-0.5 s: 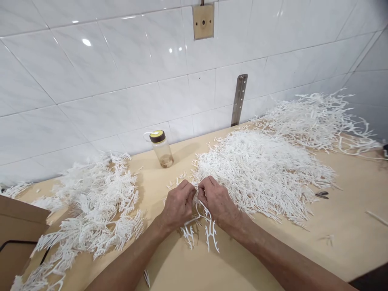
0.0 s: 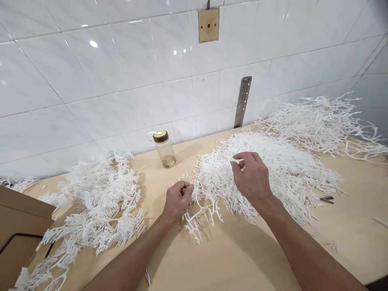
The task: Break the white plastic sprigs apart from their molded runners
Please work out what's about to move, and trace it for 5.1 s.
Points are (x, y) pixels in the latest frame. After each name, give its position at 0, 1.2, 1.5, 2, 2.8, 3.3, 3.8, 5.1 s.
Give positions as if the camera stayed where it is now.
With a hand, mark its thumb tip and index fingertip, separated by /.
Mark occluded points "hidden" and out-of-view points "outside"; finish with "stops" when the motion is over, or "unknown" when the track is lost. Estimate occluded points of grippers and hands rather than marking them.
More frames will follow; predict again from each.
right hand: (231, 161)/(232, 159) (205, 189)/(199, 188) (200, 188)/(198, 191) (204, 187)/(201, 191) (214, 174)/(213, 177) (206, 180)/(206, 180) (202, 187)/(198, 191) (202, 188)/(200, 194)

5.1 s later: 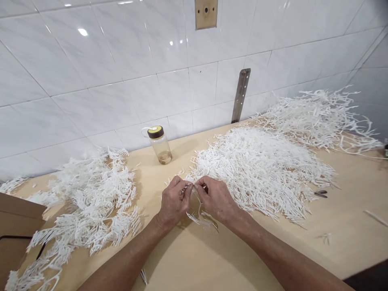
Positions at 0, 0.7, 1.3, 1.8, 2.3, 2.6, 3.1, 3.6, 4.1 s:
left hand: (191, 186)/(194, 188) (191, 187)/(195, 187) (191, 186)/(193, 192) (191, 187)/(193, 191) (193, 189)/(194, 196) (190, 183)/(190, 189) (190, 183)/(191, 188) (193, 184)/(191, 193) (192, 185)/(191, 192)
right hand: (198, 185)/(197, 190) (200, 185)/(199, 191) (196, 186)/(198, 190) (199, 185)/(197, 190) (202, 183)/(200, 189) (215, 173)/(211, 171) (197, 188)/(195, 186) (197, 186)/(196, 189) (198, 186)/(195, 191)

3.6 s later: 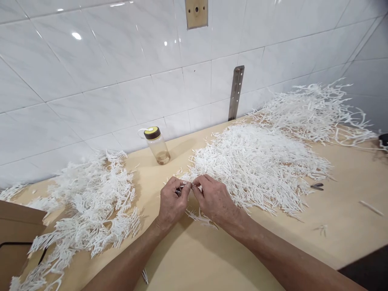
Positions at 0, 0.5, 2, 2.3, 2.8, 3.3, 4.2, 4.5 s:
white plastic runner with sprigs: (195, 212) (196, 209) (195, 207) (195, 211) (193, 202) (190, 194) (198, 198) (198, 199)
left hand: (190, 183)/(189, 192) (189, 184)/(189, 191) (190, 183)/(191, 184) (190, 186)/(193, 190) (184, 176)/(192, 183) (184, 183)/(190, 174) (191, 186)/(190, 194) (194, 186)/(191, 198)
right hand: (195, 184)/(193, 188) (195, 185)/(193, 190) (196, 184)/(195, 190) (200, 185)/(200, 191) (227, 154)/(233, 148) (194, 184)/(193, 188) (198, 178)/(198, 179) (199, 181)/(197, 179)

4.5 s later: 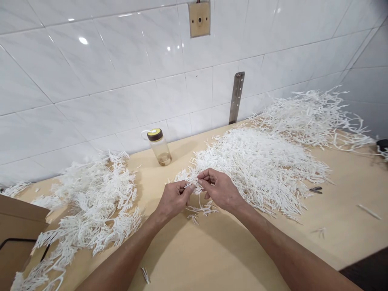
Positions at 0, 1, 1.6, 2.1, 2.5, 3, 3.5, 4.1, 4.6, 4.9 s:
left hand: (196, 186)/(192, 199) (192, 188)/(195, 187) (194, 187)/(192, 192) (197, 190)/(194, 196) (194, 186)/(193, 191) (193, 186)/(194, 190) (195, 189)/(193, 195) (195, 185)/(192, 190) stops
right hand: (200, 181)/(198, 180) (199, 181)/(197, 180) (199, 184)/(196, 183) (214, 172)/(209, 175) (205, 174)/(203, 175) (197, 183)/(195, 188) (199, 184)/(198, 189) (223, 162)/(221, 162) (203, 178)/(199, 179) (195, 187)/(195, 189)

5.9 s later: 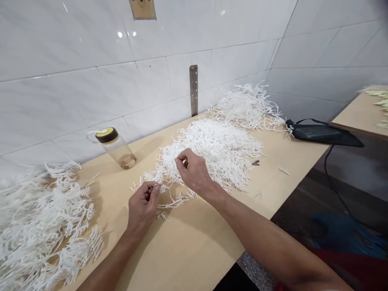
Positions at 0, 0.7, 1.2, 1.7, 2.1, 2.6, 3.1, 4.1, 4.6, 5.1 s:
white plastic runner with sprigs: (170, 196) (161, 197) (159, 199) (161, 198) (162, 202) (163, 205) (164, 202) (164, 204) (163, 202) (164, 206)
left hand: (159, 187)/(158, 187) (154, 181)/(154, 185) (153, 182)/(154, 187) (153, 182)/(153, 189) (155, 187)/(157, 193) (157, 190)/(159, 194) (153, 186)/(154, 192) (153, 184)/(156, 190) (158, 187)/(156, 188) (157, 189)/(158, 195)
right hand: (179, 159)/(179, 161) (161, 181)/(160, 185) (160, 186)/(158, 188) (158, 182)/(161, 191) (159, 189)/(161, 196) (166, 187)/(166, 194) (171, 175)/(171, 180) (162, 186)/(160, 194) (164, 185)/(163, 191) (166, 186)/(165, 191)

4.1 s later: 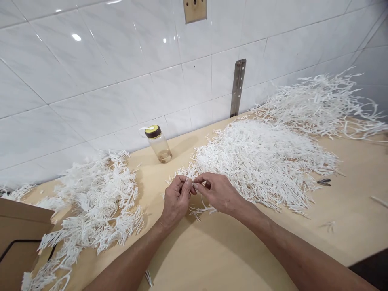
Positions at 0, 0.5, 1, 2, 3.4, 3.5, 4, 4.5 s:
white plastic runner with sprigs: (199, 202) (199, 199) (198, 203) (198, 199) (196, 201) (200, 201) (207, 201) (211, 202)
left hand: (191, 181)/(192, 187) (194, 184)/(192, 185) (193, 186)/(193, 192) (190, 181)/(189, 188) (191, 186)/(195, 188) (191, 187)/(195, 187) (198, 195)/(208, 193) (200, 201)/(212, 199)
right hand: (198, 184)/(196, 191) (200, 183)/(199, 189) (201, 185)/(200, 190) (198, 180)/(199, 182) (202, 183)/(203, 189) (210, 176)/(210, 182) (221, 157)/(221, 159) (205, 179)/(204, 185)

